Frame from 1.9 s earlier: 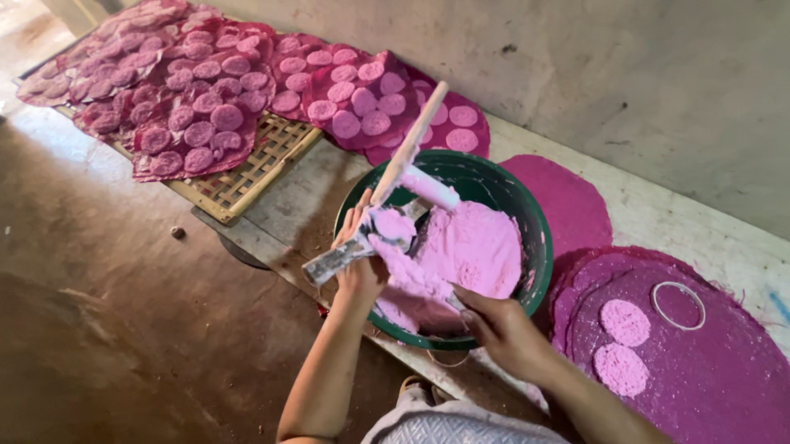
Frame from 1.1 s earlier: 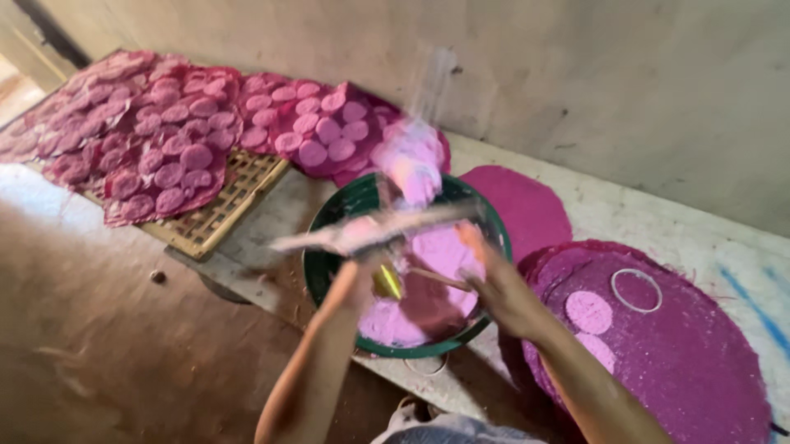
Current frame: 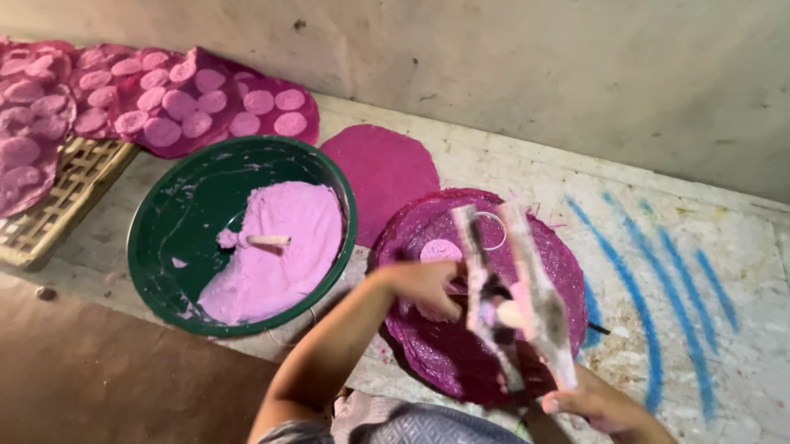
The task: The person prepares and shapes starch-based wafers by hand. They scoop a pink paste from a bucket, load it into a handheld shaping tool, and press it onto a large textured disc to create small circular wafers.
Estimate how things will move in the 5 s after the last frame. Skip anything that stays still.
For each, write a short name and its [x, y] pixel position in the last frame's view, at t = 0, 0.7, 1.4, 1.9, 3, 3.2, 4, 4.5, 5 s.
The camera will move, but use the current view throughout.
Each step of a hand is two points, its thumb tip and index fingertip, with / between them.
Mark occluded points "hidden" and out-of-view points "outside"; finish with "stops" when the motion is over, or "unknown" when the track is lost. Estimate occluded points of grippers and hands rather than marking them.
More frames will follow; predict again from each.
wooden hand press with brass nozzle: [512, 311] [606, 297] [593, 287] [466, 295] [441, 220] [434, 225] [446, 224] [507, 220] [557, 221]
white ring mold: [488, 231] [488, 231] [434, 259] [432, 261] [432, 261] [432, 261] [432, 261] [431, 262] [446, 222]
stack of purple mesh discs: [479, 296] [483, 292] [476, 274] stops
left hand: [452, 315]/[473, 293] [391, 286]/[380, 268] [431, 287]/[433, 279] [382, 227]/[425, 200] [369, 173]/[379, 174] [358, 175]/[370, 177] [372, 168]/[390, 168] [433, 290]/[432, 230] [446, 248]/[446, 193]
right hand: [546, 402]/[524, 336] [604, 378]/[572, 331] [579, 363]/[559, 315] [533, 309]/[501, 342] [476, 228]/[491, 258] [466, 237]/[471, 262] [485, 239]/[484, 244] [553, 254]/[516, 264] [597, 260]/[549, 261]

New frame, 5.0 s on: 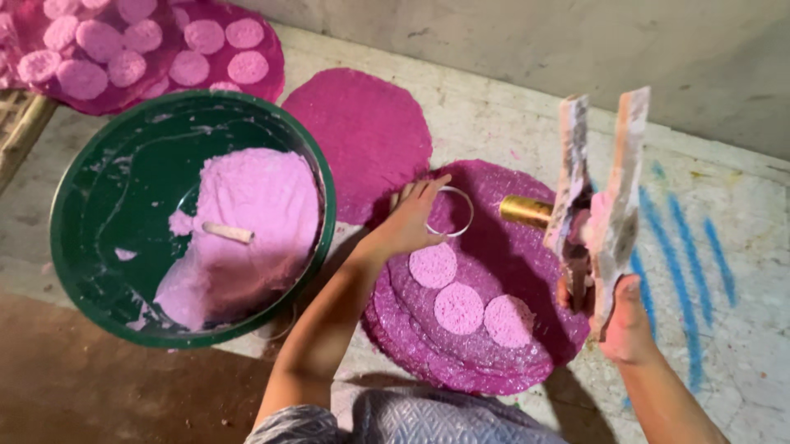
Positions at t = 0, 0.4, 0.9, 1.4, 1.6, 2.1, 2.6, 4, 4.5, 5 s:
wooden hand press with brass nozzle: [589, 224] [494, 233] [452, 199] [450, 180] [452, 191] [468, 185] [480, 180] [685, 267] [593, 319] [412, 321]
white ring mold: [447, 211] [447, 215] [447, 219] [447, 219] [447, 219] [447, 219] [447, 219] [513, 201] [499, 206] [499, 206]
left hand: [447, 243]/[447, 176] [393, 149]/[451, 137] [353, 144]/[378, 156] [357, 119]/[381, 138] [361, 129]/[381, 145] [376, 124]/[395, 138] [409, 154]/[428, 183] [587, 239]/[576, 159] [608, 427]/[646, 414] [368, 429]/[374, 437]
right hand: [641, 282]/[572, 268] [546, 245]/[519, 271] [491, 204]/[507, 241] [486, 191]/[496, 212] [485, 198]/[508, 236] [498, 185]/[520, 221] [518, 190]/[520, 220] [708, 312]/[633, 325] [583, 344]/[557, 400] [460, 330]/[414, 398]

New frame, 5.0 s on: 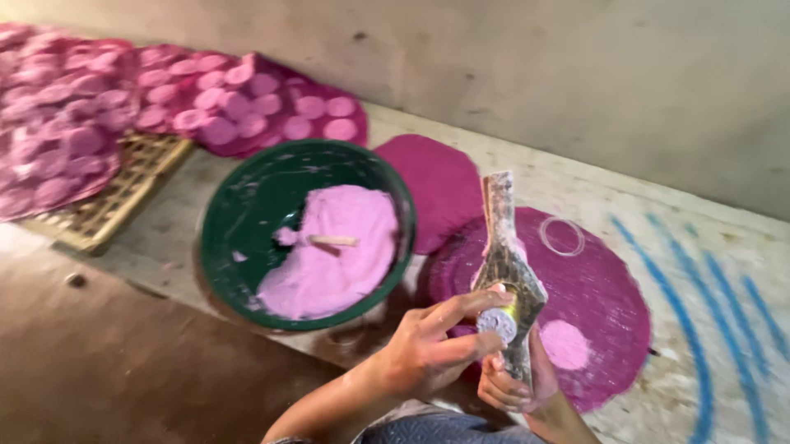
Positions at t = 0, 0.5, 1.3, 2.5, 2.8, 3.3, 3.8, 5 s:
wooden hand press with brass nozzle: [507, 286] [355, 286] [269, 383] [249, 290] [251, 291] [263, 295] [263, 296] [185, 252]
wooden spatula: [331, 241] [331, 241] [331, 241] [331, 241] [331, 241] [331, 241] [331, 241] [307, 254]
left hand: [484, 344]/[498, 334] [327, 337]/[311, 324] [271, 401]/[298, 366] [236, 338]/[257, 308] [235, 341]/[260, 315] [244, 342]/[268, 318] [249, 341]/[269, 316] [218, 267]/[197, 251]
right hand: [537, 318]/[500, 367] [403, 299]/[371, 359] [315, 396]/[311, 334] [277, 277]/[227, 283] [290, 268]/[235, 273] [291, 267]/[270, 274] [389, 260]/[386, 256] [315, 253]/[311, 249]

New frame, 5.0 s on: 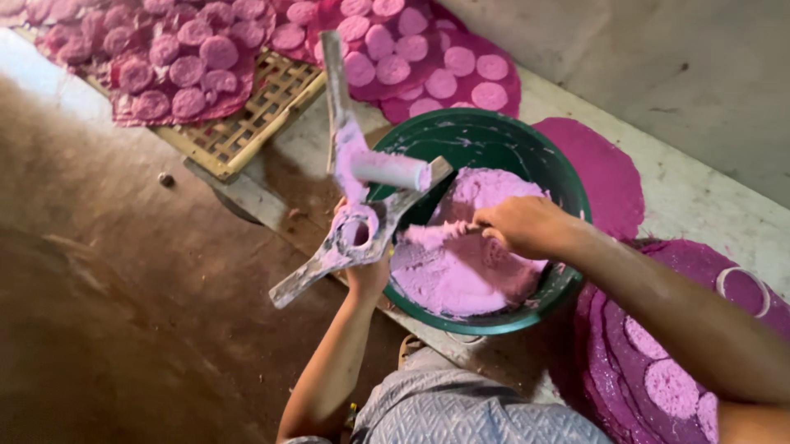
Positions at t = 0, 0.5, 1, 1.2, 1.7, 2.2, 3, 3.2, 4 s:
wooden hand press with brass nozzle: [362, 207] [361, 201] [429, 222] [459, 225] [446, 224] [451, 228] [416, 181] [429, 181] [451, 192]
wooden spatula: [459, 229] [478, 285] [539, 251] [519, 227] [506, 247] [504, 243] [486, 261] [490, 239] [525, 225]
left hand: [390, 230]/[375, 209] [389, 214]/[379, 200] [450, 234]/[444, 197] [469, 247]/[463, 202] [455, 257]/[453, 221] [451, 250]/[453, 206] [428, 204]/[422, 165] [442, 203]/[441, 173] [453, 213]/[424, 151]
right hand: [487, 237]/[478, 230] [502, 294]/[475, 279] [587, 264]/[559, 260] [551, 241]/[533, 230] [565, 271]/[548, 257] [556, 270]/[540, 249] [515, 281]/[506, 253] [504, 264]/[499, 235] [542, 243]/[526, 225]

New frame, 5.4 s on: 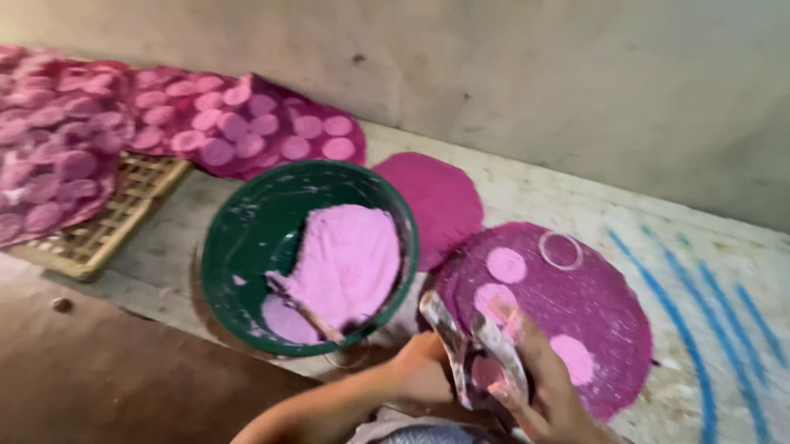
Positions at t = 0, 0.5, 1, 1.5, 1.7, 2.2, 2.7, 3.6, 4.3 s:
wooden hand press with brass nozzle: [481, 364] [655, 381] [657, 379] [620, 373] [621, 372] [586, 358] [503, 297] [496, 285] [552, 298]
white ring mold: [560, 250] [560, 250] [560, 250] [560, 250] [451, 288] [471, 304] [458, 296] [458, 296] [472, 300]
stack of purple mesh discs: [543, 321] [529, 322] [515, 328] [511, 319] [523, 323] stops
left hand: [478, 393]/[490, 369] [479, 230]/[470, 214] [443, 275]/[427, 260] [437, 317]/[413, 278] [442, 311]/[443, 295] [477, 320]/[475, 282] [431, 232]/[452, 224] [424, 217]/[450, 214] [463, 318]/[467, 284]
right hand: [498, 388]/[522, 312] outside/[619, 391] [616, 440]/[615, 406] [573, 430]/[579, 396] [571, 429]/[574, 395] [575, 421]/[558, 393] [552, 322]/[532, 359] [537, 301]/[528, 341] [592, 338]/[549, 344]

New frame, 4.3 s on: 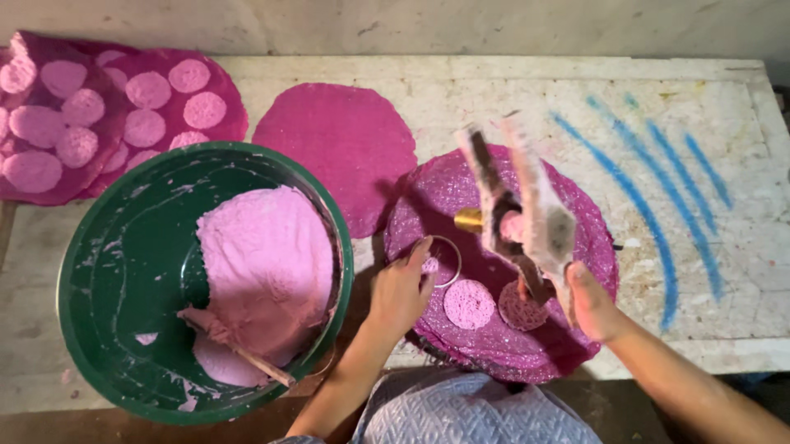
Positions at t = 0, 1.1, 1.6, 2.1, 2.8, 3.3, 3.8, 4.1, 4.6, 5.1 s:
wooden hand press with brass nozzle: [521, 227] [634, 268] [678, 284] [741, 324] [751, 348] [563, 271] [506, 248] [494, 249] [488, 235] [500, 232]
white ring mold: [436, 261] [486, 267] stops
stack of purple mesh discs: [500, 263] [500, 263] [500, 263] [505, 256] [543, 259] stops
left hand: [431, 277]/[424, 238] [426, 286]/[417, 271] [310, 294]/[314, 251] [401, 270]/[422, 265] [434, 266]/[419, 242] [478, 228]/[485, 188] [402, 183]/[422, 187] [394, 198]/[414, 198] [401, 171]/[418, 179] [405, 173]/[430, 178]
right hand: [574, 265]/[527, 275] [669, 342]/[579, 289] [708, 363]/[624, 300] [759, 407]/[677, 324] [764, 435]/[684, 349] [631, 310]/[568, 314] [552, 257]/[562, 307] [536, 263]/[545, 305] [528, 255]/[533, 276] [539, 248]/[543, 269]

